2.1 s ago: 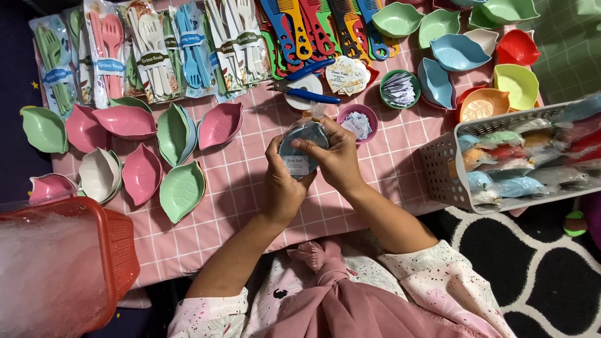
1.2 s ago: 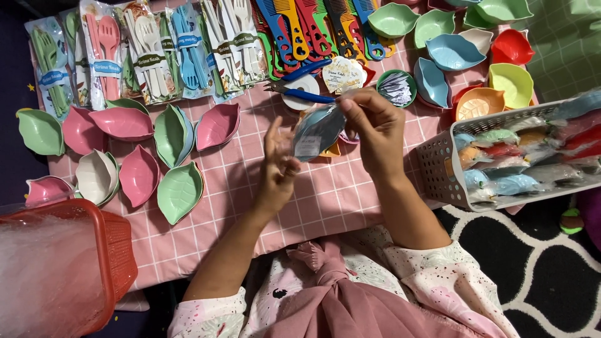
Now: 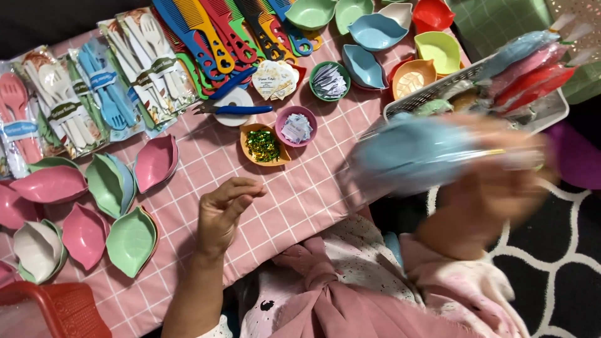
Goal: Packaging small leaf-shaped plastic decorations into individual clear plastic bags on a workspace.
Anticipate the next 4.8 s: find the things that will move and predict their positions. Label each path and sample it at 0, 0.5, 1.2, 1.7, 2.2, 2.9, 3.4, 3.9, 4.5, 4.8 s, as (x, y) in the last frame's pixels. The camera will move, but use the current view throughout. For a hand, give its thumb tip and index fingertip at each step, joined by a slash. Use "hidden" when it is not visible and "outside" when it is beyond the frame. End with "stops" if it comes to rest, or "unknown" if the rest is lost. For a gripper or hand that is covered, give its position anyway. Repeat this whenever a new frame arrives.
blue leaf dish wrapped in a clear bag: (415, 155) (484, 124) (553, 93) (563, 94) (556, 92) (565, 90) (556, 88) (496, 128) stops
left hand: (251, 199)/(254, 191) (225, 196)/(231, 186) (224, 194)/(230, 185) (225, 193)/(231, 184) (225, 193)/(234, 185) (225, 191)/(234, 184) (225, 190)/(234, 184) (211, 194)/(221, 186) outside outside

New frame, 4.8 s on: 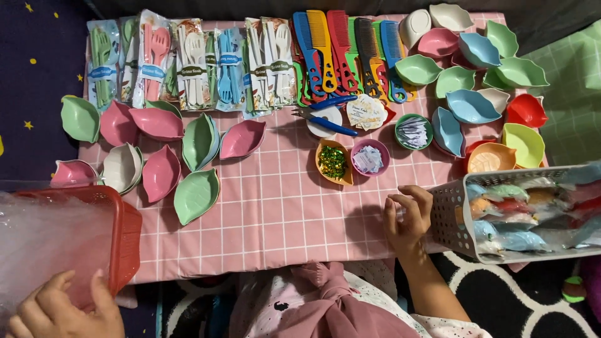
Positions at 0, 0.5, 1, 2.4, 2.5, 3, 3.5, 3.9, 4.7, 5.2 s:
green leaf-shaped dish: (196, 142) (196, 142) (196, 142) (196, 142) (196, 142) (200, 127) (273, 138) (282, 157) (285, 218) (303, 194)
clear plastic bag: hidden hidden hidden (273, 235) (272, 235) (270, 233) (279, 223) (282, 226) (278, 230) (296, 207)
left hand: (97, 269)/(67, 280) (46, 280)/(45, 286) unknown
right hand: (391, 199)/(392, 195) (393, 194)/(393, 192) (392, 191)/(393, 193) (225, 121)/(220, 120) (209, 124)/(203, 122) (214, 114)/(208, 112) (286, 112)/(282, 110) (296, 135)/(289, 134) (297, 189)/(292, 191) (315, 168)/(311, 169)

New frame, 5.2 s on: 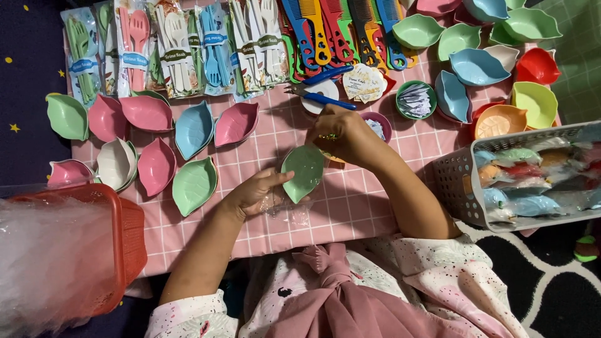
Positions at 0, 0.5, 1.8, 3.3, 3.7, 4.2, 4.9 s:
green leaf-shaped dish: (302, 172) (294, 175) (296, 148) (312, 163) (315, 168) (313, 166) (304, 158)
clear plastic bag: (296, 186) (292, 180) (297, 148) (313, 162) (315, 167) (312, 164) (304, 159)
heart-shaped paper tag: hidden (362, 81) (357, 83) (343, 88) (325, 128) (312, 168) (306, 161)
left hand: (291, 175)/(305, 171) (285, 154)/(303, 152) (277, 125)/(309, 123) (292, 135)/(321, 140) (301, 142)/(319, 140) (304, 152)/(313, 136) (295, 151)/(307, 131)
right hand: (312, 143)/(308, 145) (309, 156)/(320, 148) (347, 97)/(355, 71) (353, 86)/(357, 72) (327, 124)/(327, 117) (332, 133)/(335, 137) (318, 138)/(312, 127)

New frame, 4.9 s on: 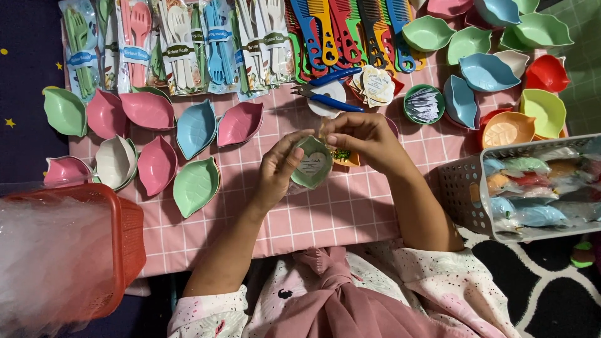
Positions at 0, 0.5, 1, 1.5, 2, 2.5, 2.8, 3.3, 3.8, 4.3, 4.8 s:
green leaf-shaped dish: (311, 162) (312, 165) (314, 175) (322, 189) (321, 188) (320, 193) (319, 190) (323, 196) (327, 195) (330, 194) (326, 187)
clear plastic bag: (311, 162) (312, 165) (313, 175) (319, 187) (318, 186) (315, 190) (315, 188) (318, 193) (322, 193) (325, 193) (324, 185)
heart-shaped paper tag: (312, 164) (311, 168) (312, 181) (317, 192) (316, 192) (316, 195) (316, 192) (320, 197) (324, 197) (327, 197) (325, 189)
left hand: (301, 154)/(314, 134) (289, 145)/(311, 129) (299, 149)/(321, 146) (319, 170)/(331, 173) (314, 161)/(319, 156) (324, 160)/(325, 155) (315, 156)/(318, 154) (323, 166)/(329, 160) (327, 167)/(331, 164) (324, 163)/(330, 159) (321, 163)/(316, 159)
right hand: (325, 142)/(320, 130) (318, 142)/(320, 139) (332, 137)/(330, 117) (331, 155)/(326, 153) (334, 141)/(323, 140) (327, 148)/(318, 145) (328, 154)/(321, 145) (327, 158)/(321, 151) (326, 162)/(317, 156) (325, 162)/(319, 158) (319, 155)/(316, 151)

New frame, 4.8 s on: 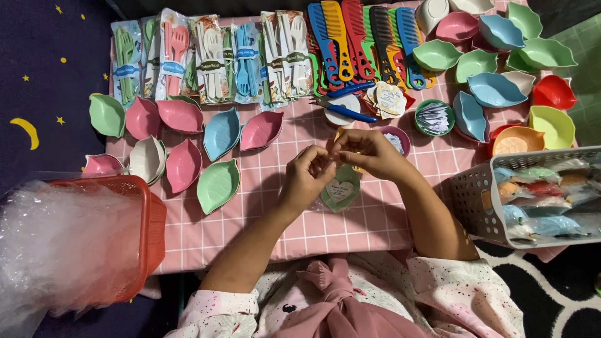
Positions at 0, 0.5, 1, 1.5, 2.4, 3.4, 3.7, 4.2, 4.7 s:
green leaf-shaped dish: (340, 188) (332, 182) (328, 184) (322, 183) (328, 186) (325, 164) (327, 163) (314, 147) (316, 153)
clear plastic bag: (338, 186) (331, 181) (327, 183) (322, 183) (327, 184) (324, 163) (327, 162) (314, 144) (316, 150)
heart-shaped paper tag: (339, 191) (332, 184) (329, 186) (323, 188) (329, 188) hidden hidden hidden hidden
left hand: (335, 166)/(330, 162) (320, 151)/(321, 154) (318, 149)/(317, 156) (316, 152)/(315, 153) (327, 159)/(322, 156) (311, 145)/(311, 147) (311, 139)/(310, 141) (312, 127)/(314, 124) (319, 141)/(315, 132)
right hand: (334, 157)/(331, 154) (330, 159)/(326, 155) (325, 148)/(321, 145) (326, 148)/(323, 142) (327, 147)/(322, 140) (319, 152)/(318, 149) (320, 141)/(318, 139) (321, 134)/(317, 131) (323, 136)/(318, 130)

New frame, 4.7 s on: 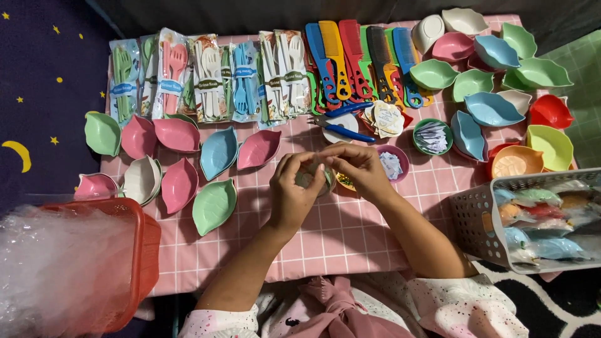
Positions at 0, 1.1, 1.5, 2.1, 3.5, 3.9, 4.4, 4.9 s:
green leaf-shaped dish: (315, 178) (310, 177) (315, 182) (318, 181) (320, 209) (318, 200) (311, 193) (313, 193)
clear plastic bag: (315, 176) (312, 177) (317, 182) (320, 181) (317, 206) (317, 199) (310, 192) (310, 193)
heart-shaped paper tag: hidden hidden hidden hidden (317, 220) (317, 211) (308, 204) (309, 204)
left hand: (318, 166)/(314, 157) (313, 161)/(313, 162) (312, 162)/(311, 167) (317, 167)/(316, 164) (327, 175)/(342, 178) (320, 163)/(331, 179) (307, 154)/(318, 170) (311, 155)/(322, 172)
right hand: (322, 161)/(317, 155) (321, 164)/(320, 155) (317, 169)/(314, 166) (318, 166)/(315, 159) (335, 171)/(332, 173) (340, 151)/(331, 149) (359, 173)/(362, 172) (353, 181)/(358, 180)

